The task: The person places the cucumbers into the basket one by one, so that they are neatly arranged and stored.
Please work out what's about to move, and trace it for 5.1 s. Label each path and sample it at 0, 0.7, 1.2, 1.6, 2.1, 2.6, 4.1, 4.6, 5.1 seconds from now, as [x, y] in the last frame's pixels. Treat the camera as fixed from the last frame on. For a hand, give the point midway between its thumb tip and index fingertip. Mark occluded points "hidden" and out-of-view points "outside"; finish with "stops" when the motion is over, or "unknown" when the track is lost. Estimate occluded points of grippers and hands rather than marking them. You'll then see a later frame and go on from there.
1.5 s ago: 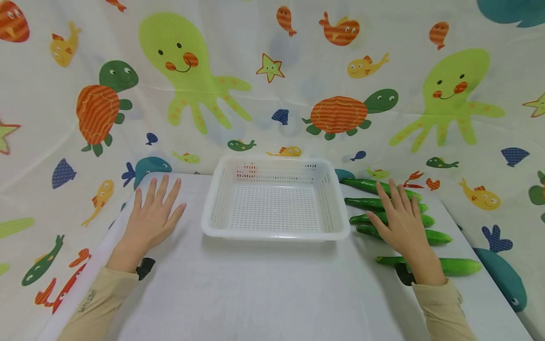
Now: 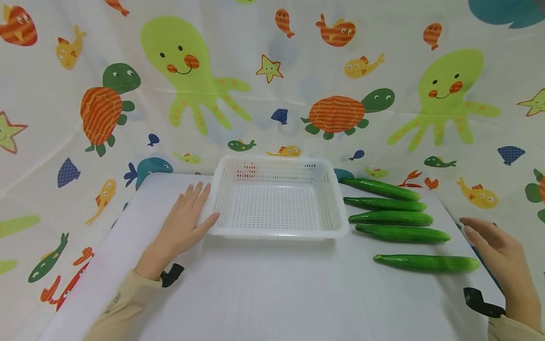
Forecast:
green cucumber: [427, 263] [424, 261] [425, 260] [425, 249] [415, 189] [331, 143] [272, 187] stops
right hand: [461, 224] [452, 253] [452, 262] [464, 255] [454, 197] [365, 145] [297, 181] [311, 150] [378, 138]

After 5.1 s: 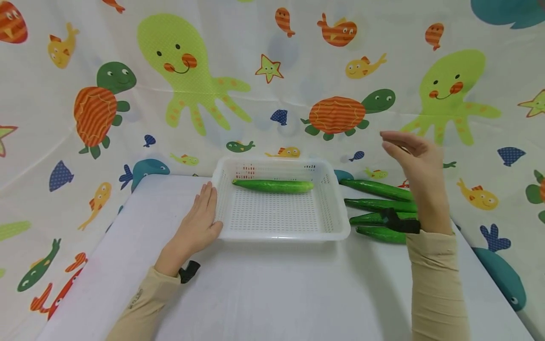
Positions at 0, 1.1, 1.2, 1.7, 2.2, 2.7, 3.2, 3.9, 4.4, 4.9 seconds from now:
green cucumber: [395, 236] [403, 236] [403, 236] [402, 236] [406, 236] [423, 209] [394, 165] [291, 148] [275, 178] [275, 186]
right hand: [380, 139] [434, 229] [429, 233] [426, 238] [437, 238] [458, 215] [431, 173] [323, 144] [297, 168] [294, 177]

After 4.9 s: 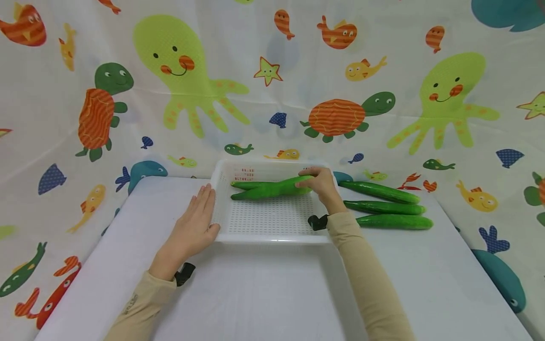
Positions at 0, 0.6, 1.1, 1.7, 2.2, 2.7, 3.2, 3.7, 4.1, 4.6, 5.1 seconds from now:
green cucumber: [274, 190] [272, 197] [275, 202] stops
green cucumber: [392, 222] [392, 222] [392, 222] [392, 222] [392, 222] [392, 223] [391, 224] [395, 221] [401, 217] [410, 203] [371, 180]
right hand: [293, 180] [294, 189] [318, 163] [422, 174] [429, 206] [410, 223] [406, 228] [413, 223] [424, 219] [441, 206] [401, 184]

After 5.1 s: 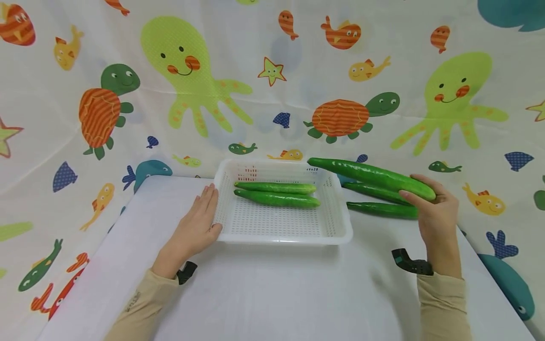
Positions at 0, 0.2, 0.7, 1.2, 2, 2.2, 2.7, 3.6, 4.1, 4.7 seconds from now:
green cucumber: [372, 175] [339, 168] [286, 195] [280, 205] [273, 210] stops
right hand: [404, 182] [370, 173] [307, 191] [297, 203] [299, 208] [298, 206] [318, 200] [423, 190] [422, 210] [407, 217]

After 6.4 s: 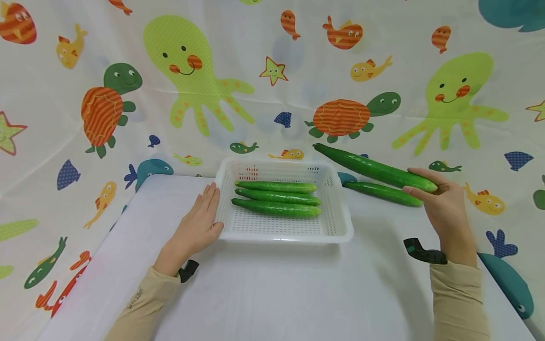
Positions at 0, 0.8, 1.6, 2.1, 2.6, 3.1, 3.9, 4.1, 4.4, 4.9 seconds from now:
green cucumber: [376, 170] [285, 205] [273, 222] [269, 219] stops
green cucumber: [384, 192] [384, 192] [384, 192] [384, 192] [384, 192] [384, 192] [384, 201] [389, 200] [396, 201] [394, 169]
right hand: [404, 179] [306, 205] [307, 220] [320, 205] [398, 165] [419, 187] [408, 213] [414, 213] [422, 213] [430, 184]

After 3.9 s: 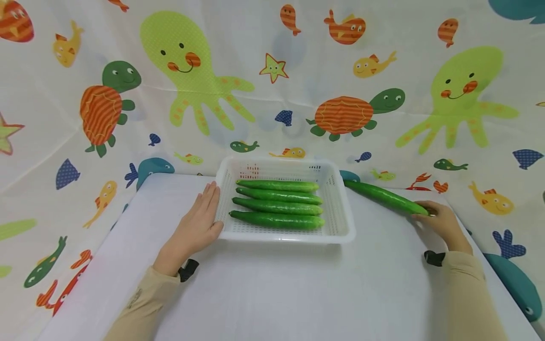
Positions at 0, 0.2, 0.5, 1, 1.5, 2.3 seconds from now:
green cucumber: [387, 198] [392, 197] [399, 199] [399, 167] [328, 171] hidden
right hand: [411, 209] [416, 209] [425, 210] [433, 181] [369, 178] unknown

